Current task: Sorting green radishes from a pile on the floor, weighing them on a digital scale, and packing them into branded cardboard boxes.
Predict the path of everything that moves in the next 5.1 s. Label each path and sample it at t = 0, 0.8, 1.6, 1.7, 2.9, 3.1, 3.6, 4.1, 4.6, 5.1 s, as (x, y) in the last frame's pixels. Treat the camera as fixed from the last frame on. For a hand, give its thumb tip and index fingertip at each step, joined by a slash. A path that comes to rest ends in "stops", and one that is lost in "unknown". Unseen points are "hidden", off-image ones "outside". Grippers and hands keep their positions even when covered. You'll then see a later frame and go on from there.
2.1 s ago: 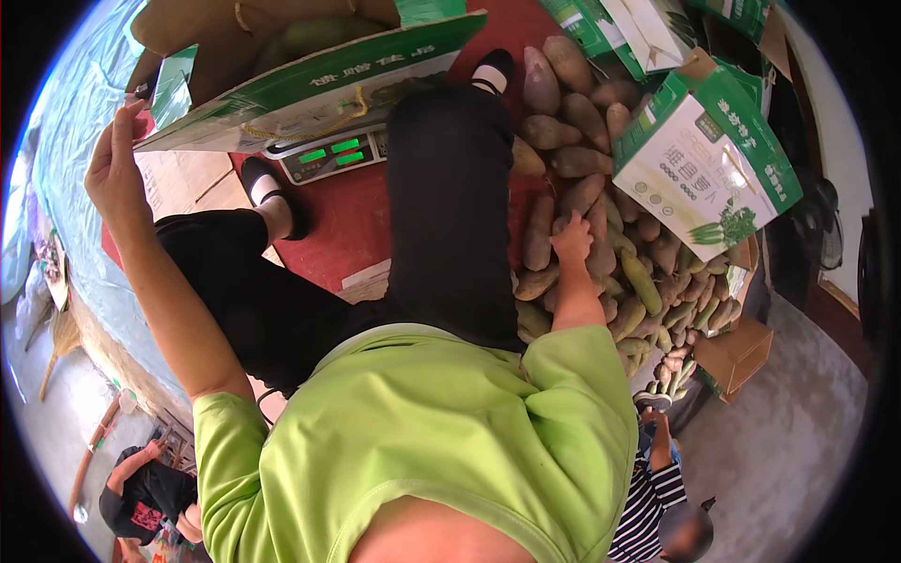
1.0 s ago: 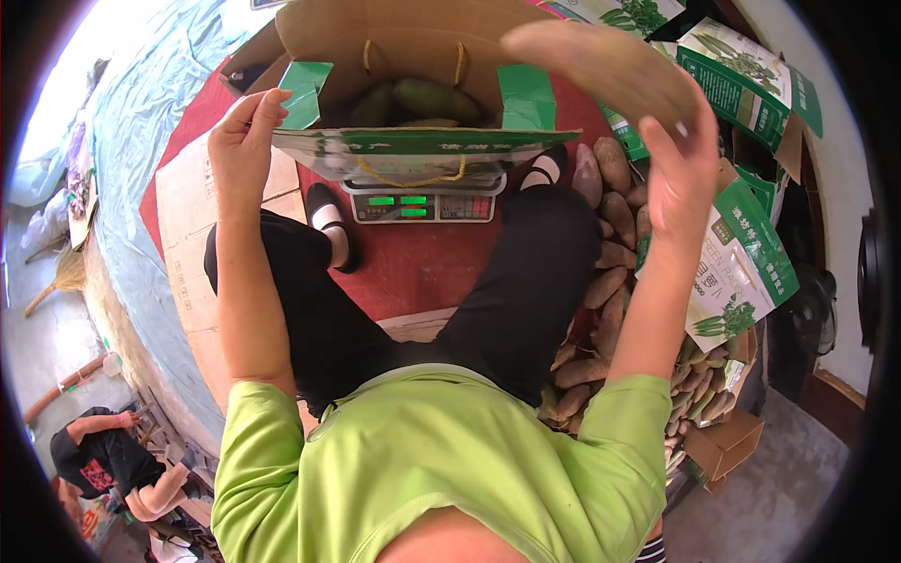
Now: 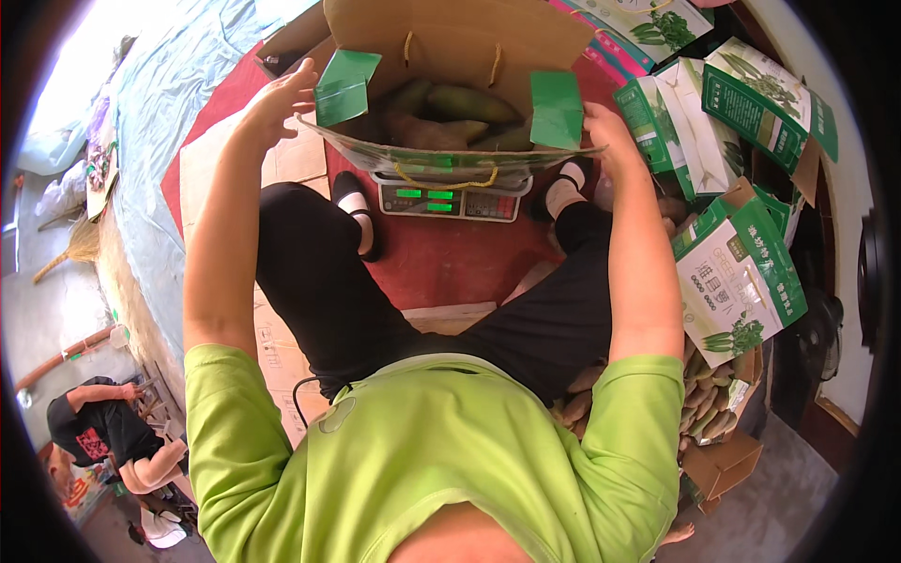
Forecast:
green and white cardboard box: (450, 106) (410, 103) (216, 311) (230, 341) (206, 381) stops
green and white cardboard box: (735, 274) (735, 274) (735, 274) (735, 274) (735, 274) (735, 274) (730, 274) (725, 275) (733, 194) (532, 53)
left hand: (309, 58)/(313, 75) (265, 88)/(299, 98) (167, 365)/(185, 348) (177, 384)/(193, 371) (163, 318)/(163, 310) (145, 305)/(141, 295) (430, 109)/(441, 90) (467, 145)/(473, 131) (455, 158)/(465, 137) (433, 117)/(410, 72)
right hand: (578, 116)/(566, 106) (571, 73)/(559, 66) (245, 243)/(262, 219) (252, 282)/(267, 256) (585, 83)/(585, 73) (687, 150)/(694, 139) (765, 250)/(778, 233) (750, 256)/(756, 244) (760, 197)/(765, 192) (581, 79)/(570, 75)

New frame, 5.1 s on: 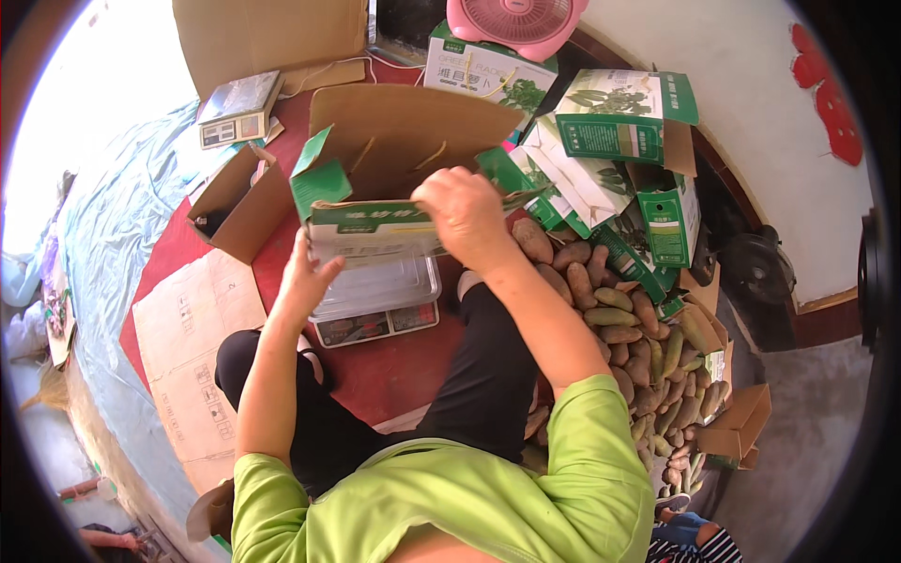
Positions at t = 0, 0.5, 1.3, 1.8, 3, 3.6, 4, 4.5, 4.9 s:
green and white cardboard box: (401, 183) (359, 218) (339, 238) (345, 237) (347, 232) stops
tapered brownish radish: hidden hidden hidden hidden (573, 374) (562, 371) (560, 365) (542, 341) (546, 217)
left hand: (340, 261)/(315, 225) (299, 278)/(298, 245) (256, 279)/(254, 271) (246, 269)/(248, 255) (260, 259)/(260, 245) (261, 260)/(263, 245) (274, 275)/(272, 254) (312, 263)/(312, 253) (312, 261)/(313, 255)
right hand: (433, 201)/(424, 201) (413, 225)/(409, 227) (382, 251)/(374, 249) (537, 238)/(535, 232) (575, 395)/(601, 380) (545, 387)/(572, 382) (546, 382)/(571, 383) (534, 361)/(556, 343) (535, 232)/(564, 198)

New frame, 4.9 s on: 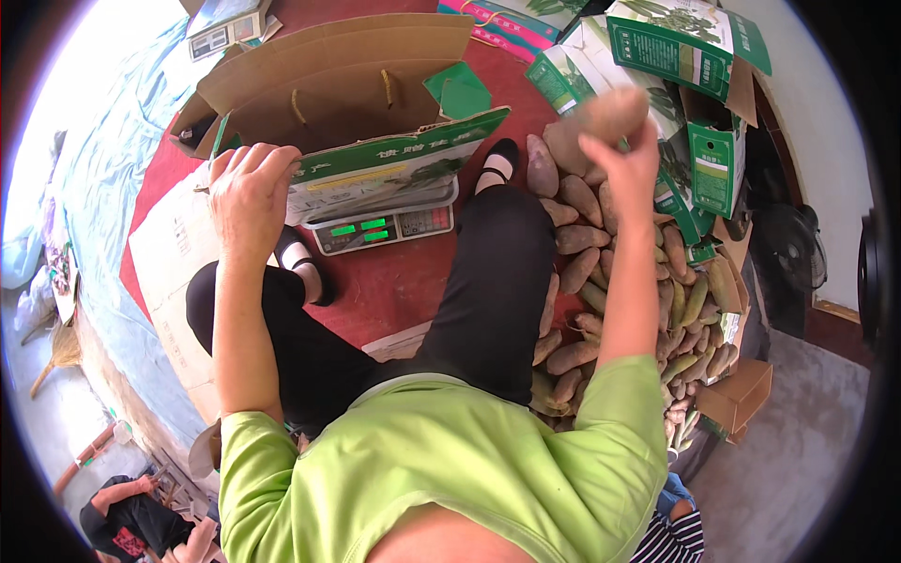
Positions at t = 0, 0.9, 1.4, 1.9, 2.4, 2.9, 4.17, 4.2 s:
oblong brownish radish: (548, 303) (548, 303) (548, 303) (539, 296) (542, 290) (555, 275) hidden hidden
left hand: (293, 161)/(293, 154) (274, 169)/(274, 161) (270, 168)/(271, 156) (267, 163)/(265, 156) (297, 168)/(292, 163) (304, 174)/(296, 170) (295, 165)/(287, 158) (288, 165)/(281, 157)
right hand: (584, 140)/(621, 107) (468, 90)/(459, 64) (558, 290)/(567, 283) (520, 311)/(550, 306) (520, 308)/(538, 303) (560, 270)/(564, 265) (586, 260)/(589, 255) (581, 278)/(584, 274)

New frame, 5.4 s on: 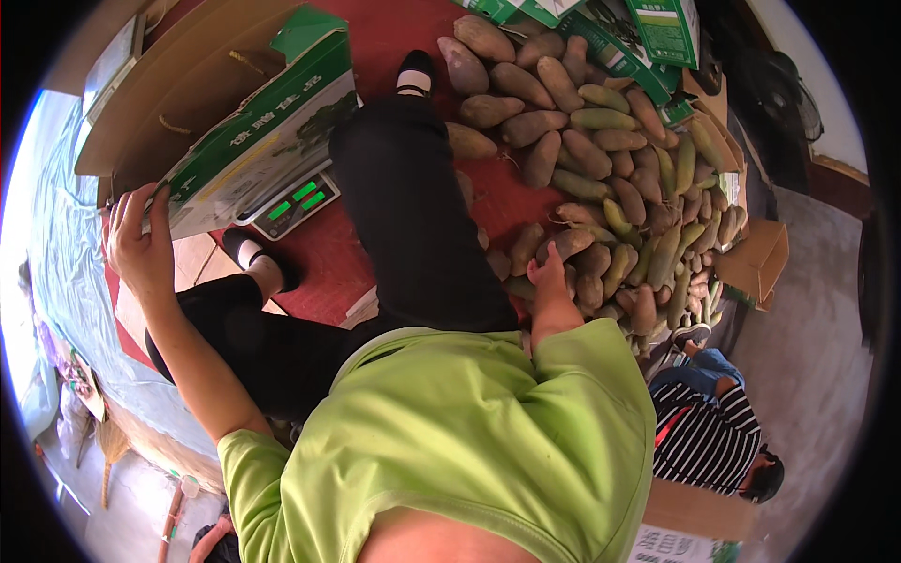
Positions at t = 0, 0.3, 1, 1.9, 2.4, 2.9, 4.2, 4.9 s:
plump brownish radish: (546, 255) (550, 243) (237, 3) hidden hidden hidden hidden hidden
brownish-green radish: (525, 249) (525, 249) (525, 249) (525, 249) (525, 249) (534, 251) outside hidden
left hand: (163, 186)/(158, 183) (168, 189)/(162, 188) (174, 187)/(166, 187) (156, 301)/(134, 266) (133, 369)/(135, 336) (115, 207)/(114, 181) (175, 198)/(166, 197) (169, 199)/(162, 191)
right hand: (558, 243)/(553, 255) (561, 228)/(553, 240) (422, 2)/outside (464, 22)/(462, 13) (538, 187)/(541, 182) (531, 245)/(546, 238) outside (259, 28)/(253, 1)

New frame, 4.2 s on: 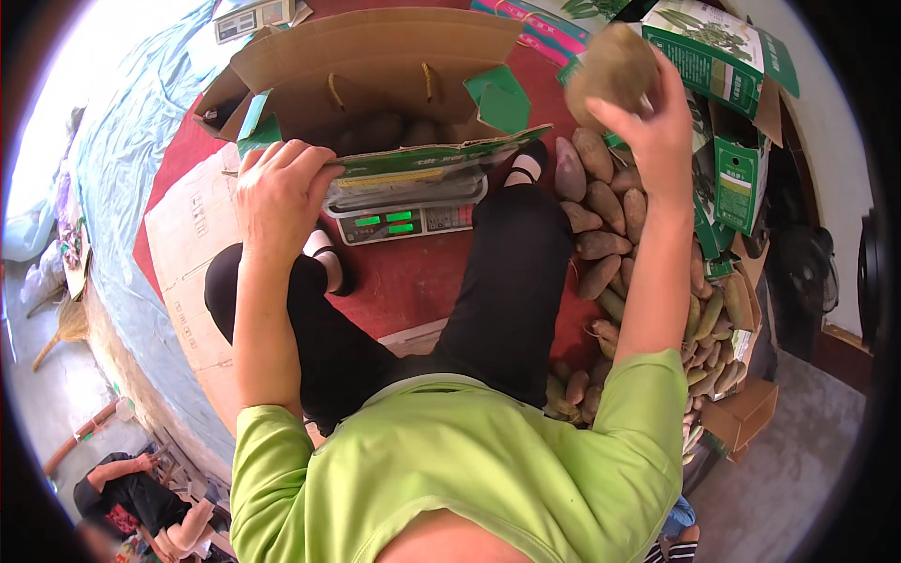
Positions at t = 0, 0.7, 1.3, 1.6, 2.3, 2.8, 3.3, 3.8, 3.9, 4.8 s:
brownish-green radish: (612, 77) hidden hidden hidden hidden (452, 124) stops
green radish: hidden hidden (609, 319) (609, 319) (609, 319) (587, 271) (591, 246) (513, 46) (417, 44) hidden
left hand: (335, 165)/(326, 158) (326, 161)/(322, 149) (299, 140)/(304, 128) (296, 136)/(300, 127) (290, 139)/(295, 128) (302, 150)/(305, 142) (320, 150)/(314, 145) (323, 150)/(319, 147) (317, 150)/(315, 146) (303, 146)/(305, 143)
right hand: (595, 103)/(627, 50) (491, 77)/(494, 48) (538, 289)/(537, 282) (544, 301)/(545, 296) (551, 318)/(565, 312) (530, 307)/(553, 301) (560, 270)/(581, 261) (519, 50)/(569, 3) (447, 50)/(492, 1) (589, 309)/(595, 307)

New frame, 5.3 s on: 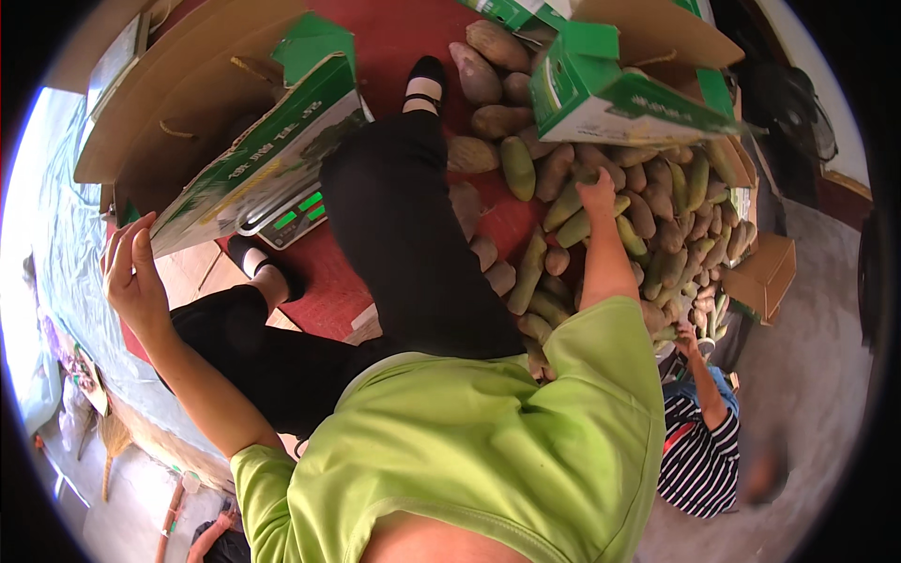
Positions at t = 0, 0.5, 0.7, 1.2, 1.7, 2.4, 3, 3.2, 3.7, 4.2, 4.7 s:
green and white cardboard box: (225, 127) (210, 135) (198, 140) (180, 155) (190, 159) (209, 134) (225, 132) (210, 134) (179, 142) (156, 159) (164, 169)
long green radish: (569, 200) (561, 204) (553, 208) (561, 180) outside (219, 161) stops
yellowish-green radish: (581, 225) (581, 225) (581, 225) (581, 225) (581, 225) (581, 225) (573, 202) (561, 202) (533, 183) (496, 74) (41, 223)
left hand: (141, 225)/(147, 216) (158, 225)/(157, 221) (170, 231)/(164, 228) (168, 227)/(165, 227) (169, 224)/(166, 223) (152, 222)/(155, 212) (142, 214)/(147, 203) (153, 225)/(153, 221) (181, 240)/(168, 234) (188, 265)/(168, 247) (163, 240)/(154, 229)
right hand: (578, 186)/(603, 168) (566, 192)/(577, 168) (553, 201)/(561, 174) (566, 190)/(589, 162) outside (511, 139)/(515, 128) (577, 191)/(603, 168) (562, 190)/(586, 165) (537, 204)/(548, 179) (531, 97)/(571, 54) (160, 38)/outside

